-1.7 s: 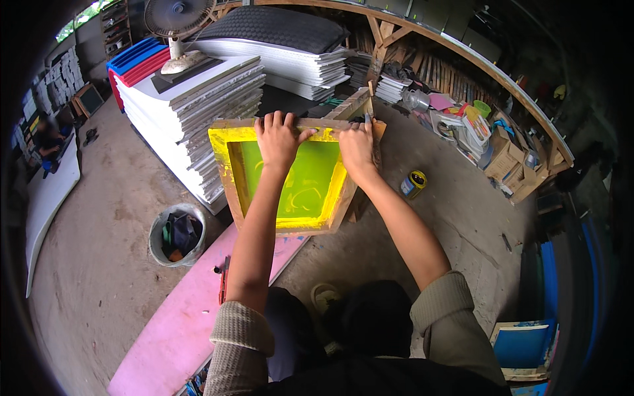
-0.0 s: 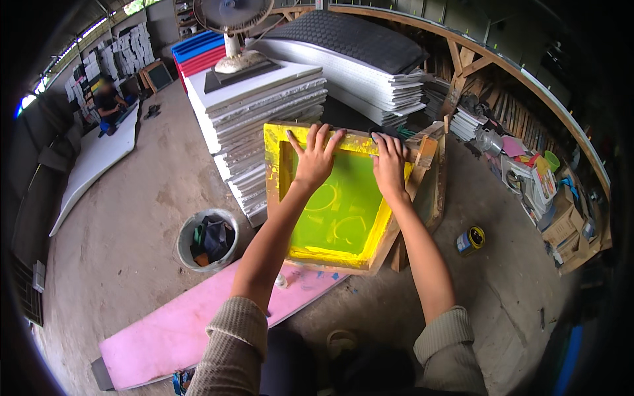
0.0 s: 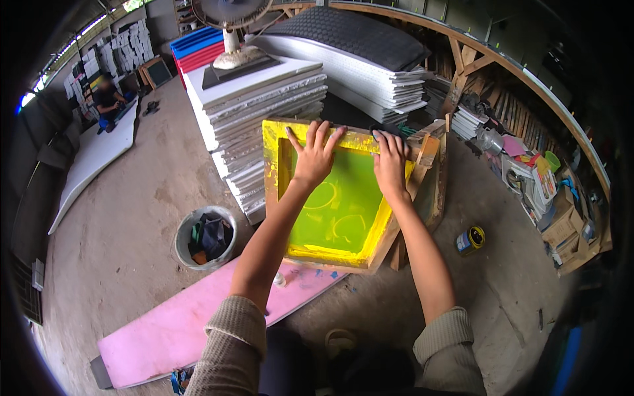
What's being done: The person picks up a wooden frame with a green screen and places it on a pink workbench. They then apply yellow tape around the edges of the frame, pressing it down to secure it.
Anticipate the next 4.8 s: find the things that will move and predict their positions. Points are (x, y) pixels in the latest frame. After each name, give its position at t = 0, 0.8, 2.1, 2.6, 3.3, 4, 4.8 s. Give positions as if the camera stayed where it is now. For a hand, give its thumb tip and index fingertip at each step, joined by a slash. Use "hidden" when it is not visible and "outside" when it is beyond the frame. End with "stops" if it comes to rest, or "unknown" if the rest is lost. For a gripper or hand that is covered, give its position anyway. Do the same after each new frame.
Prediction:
wooden frame with green screen: (336, 198) (341, 195) (354, 194) stops
small dark rag: (376, 132) (326, 219) (291, 247) stops
left hand: (329, 153)/(341, 128) (281, 240)/(281, 209) (283, 253)/(272, 232) (283, 253)/(272, 231) (285, 254)/(274, 234) (283, 253)/(274, 232) (284, 254)/(281, 246)
right hand: (376, 153)/(375, 133) (328, 220)/(327, 214) (293, 249)/(293, 241) (285, 250)/(291, 243) (292, 250)/(293, 240) (287, 251)/(290, 246) (294, 251)/(294, 246)

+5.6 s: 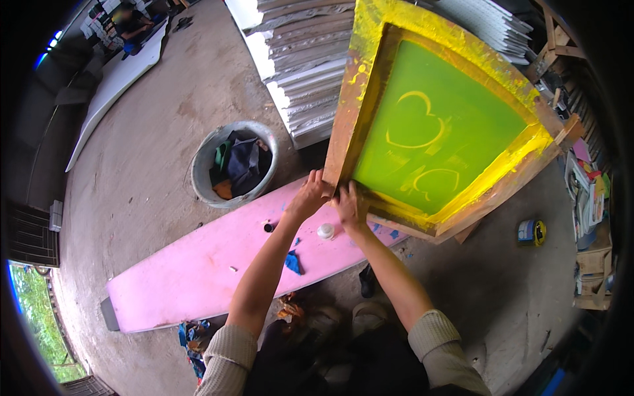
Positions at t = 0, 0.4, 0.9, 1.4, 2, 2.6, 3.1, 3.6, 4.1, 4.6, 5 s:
yellow tape strip: (369, 124) (369, 124) (369, 124) (369, 124) (369, 124) (352, 183) (358, 180) (356, 159) (359, 171) (368, 182) (371, 199)
small dark rag: (342, 188) (341, 189) (350, 191) (351, 192) hidden hidden hidden hidden hidden (401, 179) (401, 175)
left hand: (329, 202)/(331, 186) (332, 202)/(323, 171) (332, 200)/(324, 173) (340, 191)/(323, 172) (339, 192)/(321, 173) (339, 194)/(322, 174) (339, 194)/(323, 173) (341, 184)/(325, 151) (342, 178)/(325, 143) (345, 176)/(326, 143) (341, 169)/(326, 124)
right hand: (334, 196)/(340, 186) (336, 195)/(340, 188) (346, 197)/(349, 187) (345, 199)/(348, 186) (347, 189)/(349, 189) (360, 191)/(366, 192) (371, 188)/(376, 183) (350, 180)/(357, 164) (366, 177)/(373, 177) (396, 179)/(400, 176) (356, 163)/(367, 149)

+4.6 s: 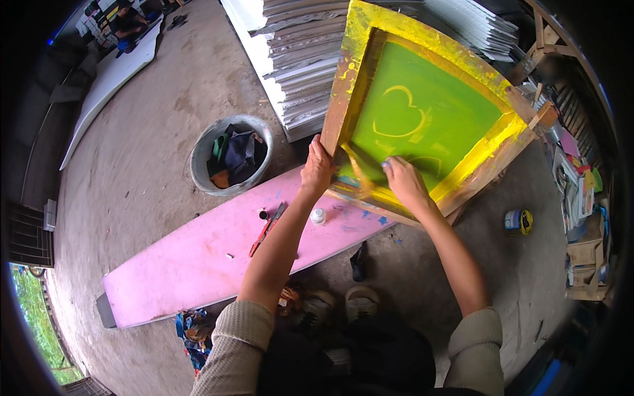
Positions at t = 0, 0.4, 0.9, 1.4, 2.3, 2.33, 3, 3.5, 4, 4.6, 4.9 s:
yellow tape strip: (355, 165) (359, 183) (364, 184) (381, 139) (368, 163) (368, 164) (411, 124) (377, 145) (378, 139) (389, 97) (381, 97)
small dark rag: (386, 165) (386, 162) (385, 158) (384, 153) hidden hidden (399, 128) hidden hidden (384, 80) (379, 81)
left hand: (334, 165)/(316, 134) (330, 157)/(316, 116) (334, 141)/(316, 106) (333, 140)/(315, 104) (340, 79)/(323, 69) (339, 79)/(324, 69) (327, 80)/(326, 71) (336, 68)/(327, 48) (361, 31)/(369, 5) (358, 32)/(366, 6) (356, 34)/(363, 7)
right hand: (381, 165)/(385, 163) (344, 151)/(354, 139) (351, 147)/(353, 148) (387, 154)/(393, 153) (354, 121)/(356, 124) (356, 121)/(357, 124) (403, 130)/(405, 132) (361, 79)/(373, 68) (365, 75)/(369, 85) (380, 77)/(385, 87) (375, 79)/(380, 88)

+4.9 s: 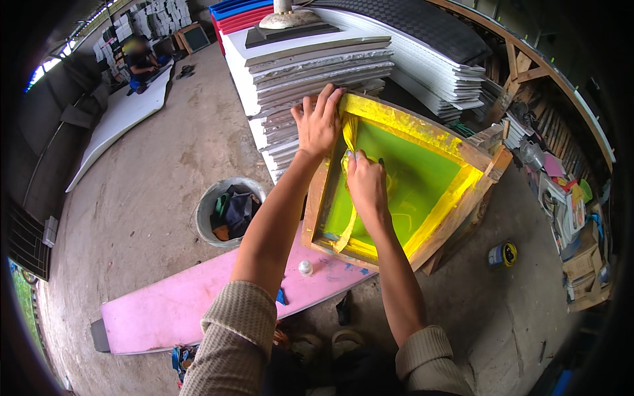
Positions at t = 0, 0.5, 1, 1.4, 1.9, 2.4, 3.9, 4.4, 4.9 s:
yellow tape strip: (349, 173) (323, 218) (378, 208) (376, 250) (332, 272) (363, 269) (369, 270) (388, 254) (385, 258)
small dark rag: (352, 155) (382, 166) (412, 177) hidden hidden hidden hidden hidden hidden
left hand: (335, 113)/(340, 89) (336, 111)/(337, 88) (337, 118)/(340, 90) (331, 155)/(337, 129) (316, 243)/(325, 239) (328, 251)/(335, 247) (321, 231)/(308, 218) (326, 230)/(314, 217) (319, 230)/(307, 217)
right hand: (349, 154)/(354, 161) (343, 211)/(350, 216) (388, 190)/(399, 174) (389, 216)/(380, 211) (351, 248)/(344, 236) (351, 246)/(345, 241) (350, 245)/(355, 241) (359, 237)/(360, 239) (354, 239)/(354, 242)

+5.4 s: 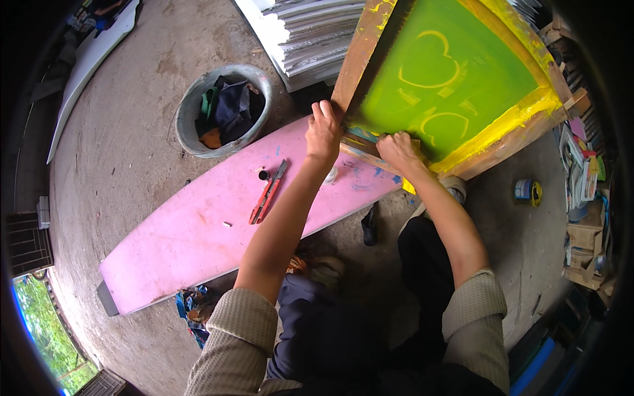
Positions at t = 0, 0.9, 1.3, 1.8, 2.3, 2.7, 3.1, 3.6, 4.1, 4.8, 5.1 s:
yellow tape strip: (408, 183) (403, 187) (424, 199) (446, 214) (445, 202) (390, 204) (367, 190) stops
right hand: (384, 145)/(386, 147) (381, 143)/(393, 153) (406, 153)/(415, 159) (435, 176)/(443, 182) (405, 168)/(406, 168) (390, 156)/(394, 156) (405, 142)/(407, 136) (404, 146)/(406, 140) (402, 147)/(403, 142) (404, 153)/(404, 148) (408, 147)/(406, 144)

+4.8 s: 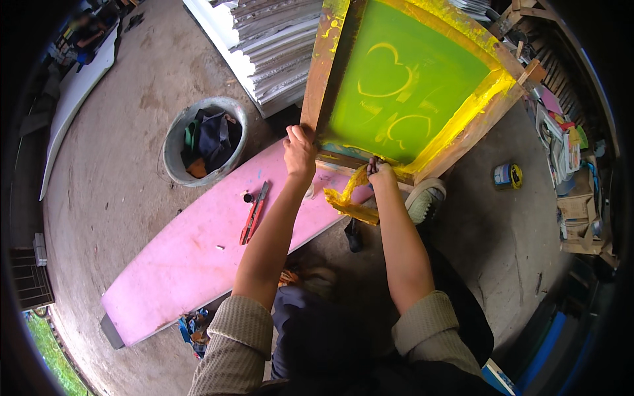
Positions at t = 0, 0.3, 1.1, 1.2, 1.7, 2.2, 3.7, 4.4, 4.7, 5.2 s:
yellow tape strip: (345, 199) (345, 199) (342, 200) (344, 199) (343, 198) (340, 198) (403, 226) (417, 220) (451, 213) (501, 197)
left hand: (311, 145)/(298, 132) (312, 147)/(299, 133) (309, 147)/(298, 133) (310, 146)/(300, 132) (314, 146)/(299, 132) (311, 146)/(295, 132) (357, 176)/(365, 160) (366, 175)/(368, 168) (362, 170)/(363, 164) (360, 173)/(365, 165)
right hand: (379, 160)/(378, 155) (381, 154)/(379, 151) (380, 164)/(379, 158) (383, 162)/(380, 157) (390, 162)/(387, 161) (378, 159)/(385, 170) (394, 172)/(403, 171) (424, 181)/(431, 180) (460, 172)/(465, 171) (514, 146)/(516, 141)

